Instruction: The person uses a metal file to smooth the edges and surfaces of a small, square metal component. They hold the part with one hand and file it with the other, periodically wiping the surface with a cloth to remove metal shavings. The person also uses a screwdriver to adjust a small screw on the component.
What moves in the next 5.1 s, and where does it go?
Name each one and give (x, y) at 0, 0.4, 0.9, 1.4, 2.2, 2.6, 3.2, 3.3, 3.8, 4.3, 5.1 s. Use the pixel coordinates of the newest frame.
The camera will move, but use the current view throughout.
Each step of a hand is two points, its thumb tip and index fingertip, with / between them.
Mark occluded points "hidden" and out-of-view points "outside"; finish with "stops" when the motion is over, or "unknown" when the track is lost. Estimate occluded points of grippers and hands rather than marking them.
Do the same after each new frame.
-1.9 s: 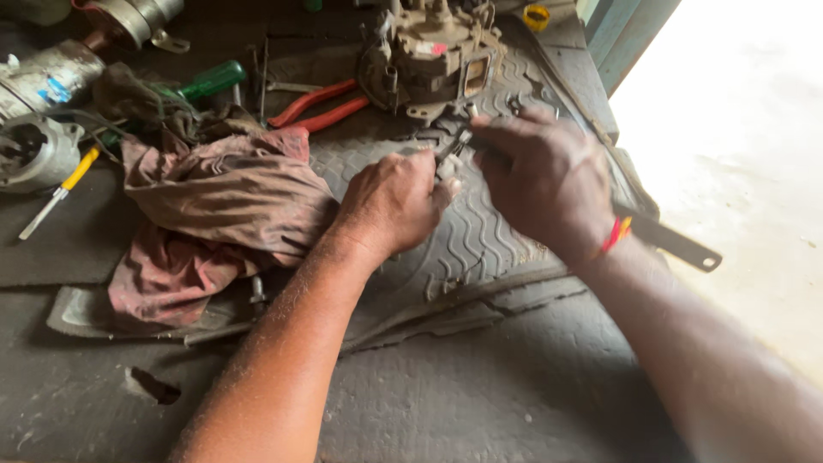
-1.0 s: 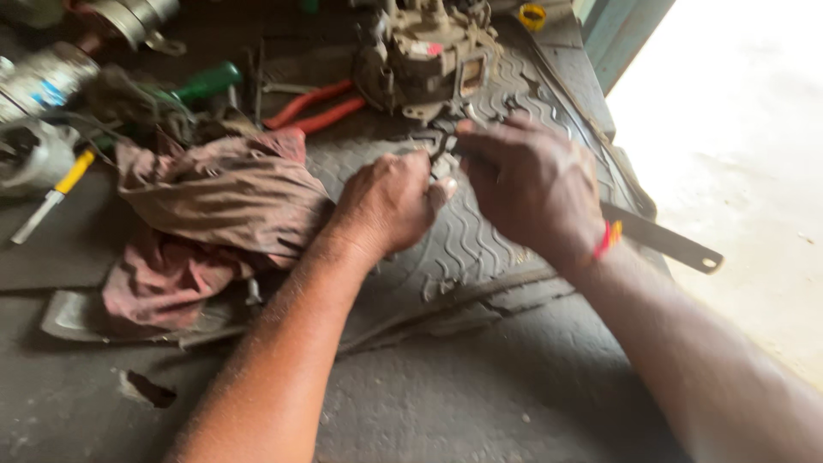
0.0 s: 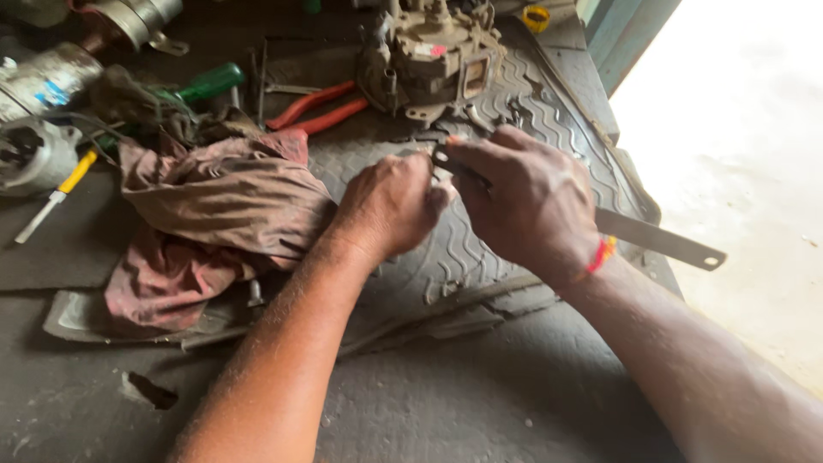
flat steel hacksaw blade: (617, 225) (648, 217) (631, 219) (625, 208) (621, 207) (612, 216) (621, 218) (621, 220) (618, 224) (632, 232) (636, 235)
small square metal component: (440, 174) (447, 168) (447, 166) (448, 164) (443, 161) (444, 160) (435, 152) (431, 153) (439, 160) stops
left hand: (445, 185)/(424, 176) (449, 190)/(440, 177) (452, 185)/(430, 184) (454, 185)/(430, 183) (457, 183)/(434, 181) (450, 180)/(426, 178) (457, 163)/(436, 145) (454, 162)/(433, 150) (457, 172)/(429, 163) stops
right hand: (458, 159)/(450, 135) (501, 132)/(503, 103) (485, 149)/(481, 141) (479, 157)/(486, 155) (478, 152)/(486, 152) (468, 157)/(474, 162) (483, 153)/(486, 144) (485, 152)/(491, 145) (476, 152)/(481, 151) (475, 153)/(474, 153) (480, 160)/(477, 155)

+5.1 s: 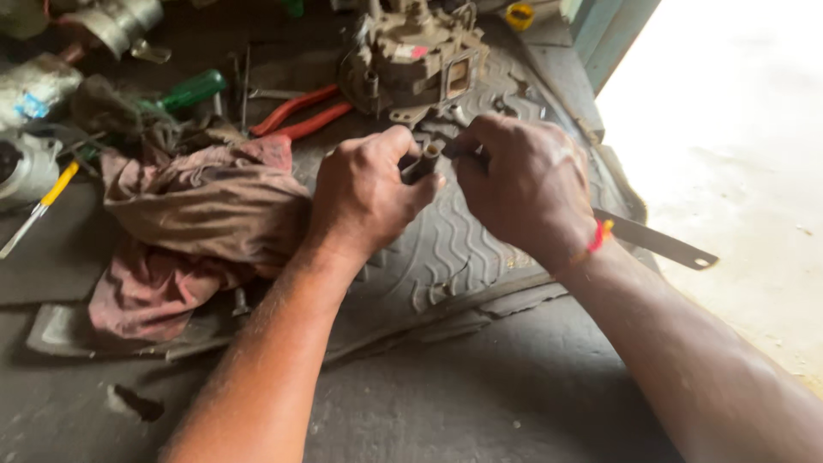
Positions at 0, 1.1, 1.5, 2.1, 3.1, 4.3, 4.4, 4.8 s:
flat steel hacksaw blade: (620, 228) (611, 226) (636, 233) (601, 229) (607, 232) (615, 225) (615, 224) (618, 242)
small square metal component: (423, 161) (409, 155) (420, 145) (417, 161) (415, 150) (421, 166) (426, 167) (420, 173)
left hand: (441, 170)/(412, 159) (429, 173)/(403, 155) (416, 172)/(407, 152) (407, 181)/(402, 154) (399, 180)/(395, 161) (413, 184)/(396, 189) stops
right hand: (462, 156)/(460, 152) (459, 153)/(455, 147) (496, 120)/(494, 118) (448, 162)/(452, 154) (432, 166)/(429, 164) (454, 146)/(453, 142) (456, 146)/(451, 143) (452, 154)/(443, 154)

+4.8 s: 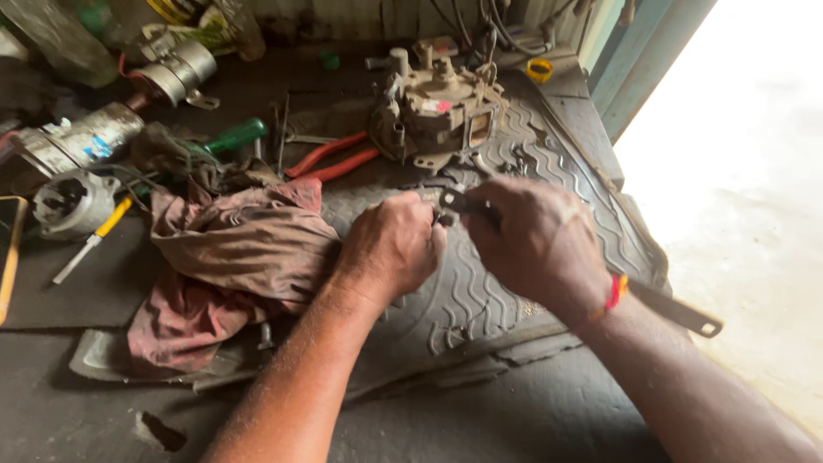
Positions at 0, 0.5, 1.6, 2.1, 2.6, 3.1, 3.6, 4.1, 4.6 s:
flat steel hacksaw blade: (637, 291) (633, 295) (639, 278) (648, 277) (651, 272) (655, 272) (660, 270) (647, 272) (651, 276)
right hand: (473, 201)/(464, 200) (467, 202)/(465, 198) (487, 200)/(480, 195) (476, 224)/(467, 205) (476, 221)/(472, 202) (485, 220)/(482, 200) (489, 219)/(486, 201) (477, 222)/(474, 206) (480, 218)/(475, 202)

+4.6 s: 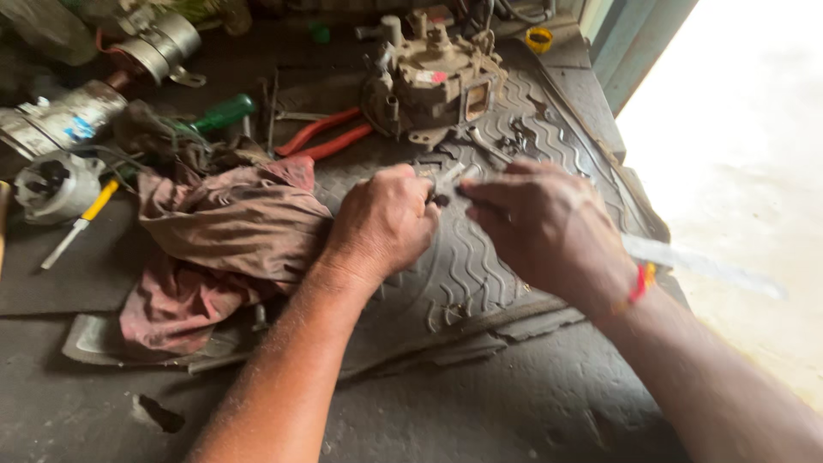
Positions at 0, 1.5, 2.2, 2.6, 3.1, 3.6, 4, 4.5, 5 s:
flat steel hacksaw blade: (648, 251) (617, 248) (606, 248) (603, 245) (613, 237) (612, 240) (639, 244) (614, 256) (619, 247)
small square metal component: (442, 188) (420, 197) (422, 171) (424, 177) (426, 174) (427, 176) (427, 173) (433, 169) (437, 193)
left hand: (431, 204)/(419, 204) (423, 216)/(430, 156) (430, 190)/(425, 160) (430, 193)/(428, 154) (442, 193)/(428, 158) (445, 194)/(432, 161) (447, 192)/(433, 159) (443, 188)/(434, 170) (459, 206)/(432, 210)
right hand: (474, 195)/(469, 179) (449, 210)/(443, 180) (452, 208)/(446, 181) (447, 212)/(439, 182) (445, 194)/(442, 171) (446, 196)/(443, 172) (489, 167)/(486, 160) (446, 181)/(456, 183) (465, 178)/(469, 184)

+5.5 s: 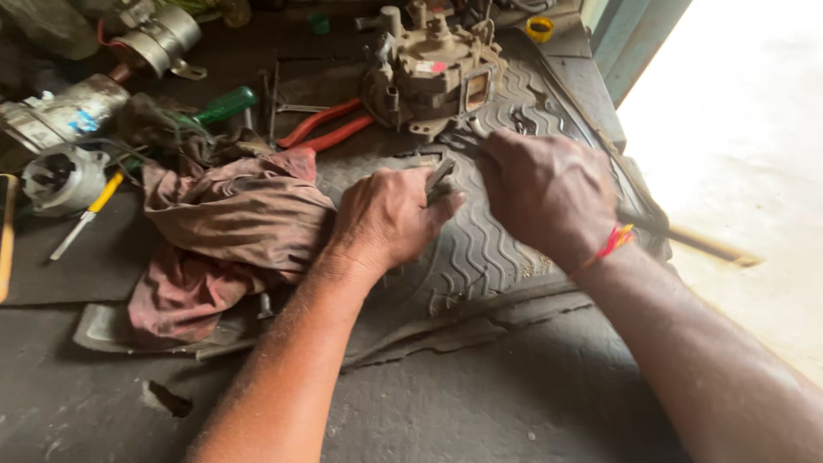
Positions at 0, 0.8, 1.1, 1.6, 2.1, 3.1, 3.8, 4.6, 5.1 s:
flat steel hacksaw blade: (638, 220) (658, 243) (658, 235) (647, 219) (581, 187) stops
small square metal component: (438, 180) (443, 156) (435, 167) (442, 165) (434, 152) (427, 201) (477, 172) (456, 186) (444, 194)
dirty reddish-brown cloth: (230, 233) (230, 233) (230, 233) (230, 233) (230, 233) (323, 179) (436, 180) (421, 180) (416, 165)
left hand: (469, 198)/(442, 187) (476, 177)/(460, 131) (461, 181)/(448, 144) (467, 182)/(449, 148) (403, 114)/(433, 113) (300, 117)/(293, 128) (443, 152)/(436, 116) (427, 142)/(429, 119) (399, 122)/(405, 110)
right hand: (478, 159)/(492, 164) (484, 166)/(495, 175) (508, 144)/(518, 147) (495, 140)/(510, 150) (429, 191)/(452, 129) (449, 207)/(452, 182) (455, 177)/(439, 158) (453, 183)/(438, 156) (443, 201)/(429, 177)

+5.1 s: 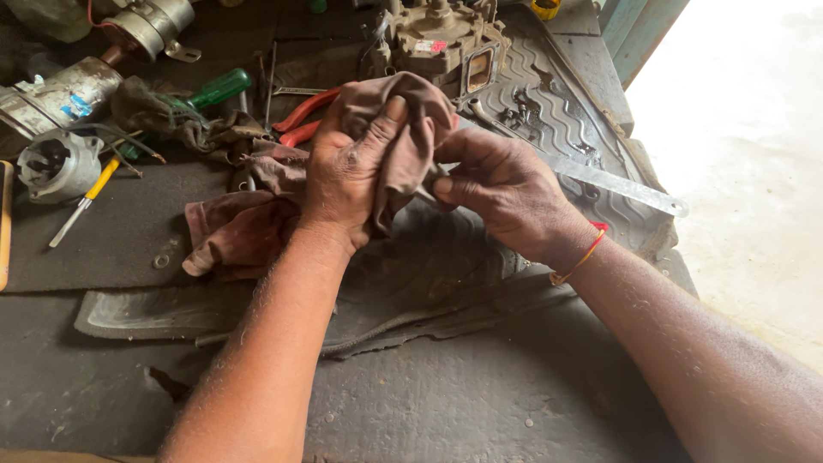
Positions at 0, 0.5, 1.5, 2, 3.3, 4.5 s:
small square metal component: (437, 180) (449, 173) (472, 158) (451, 191) (463, 149) (450, 163)
dirty reddish-brown cloth: (405, 148) (430, 178) (424, 136) (402, 143) (416, 179) (380, 152)
left hand: (390, 105)/(397, 92) (433, 147)/(436, 113) (450, 144)/(428, 88) (411, 108)/(405, 107) (430, 144)/(439, 121) (351, 92)/(389, 73)
right hand: (437, 186)/(422, 162) (459, 160)/(441, 130) (455, 145)/(439, 117) (443, 169)/(426, 146) (459, 174)/(449, 112) (450, 181)/(458, 147)

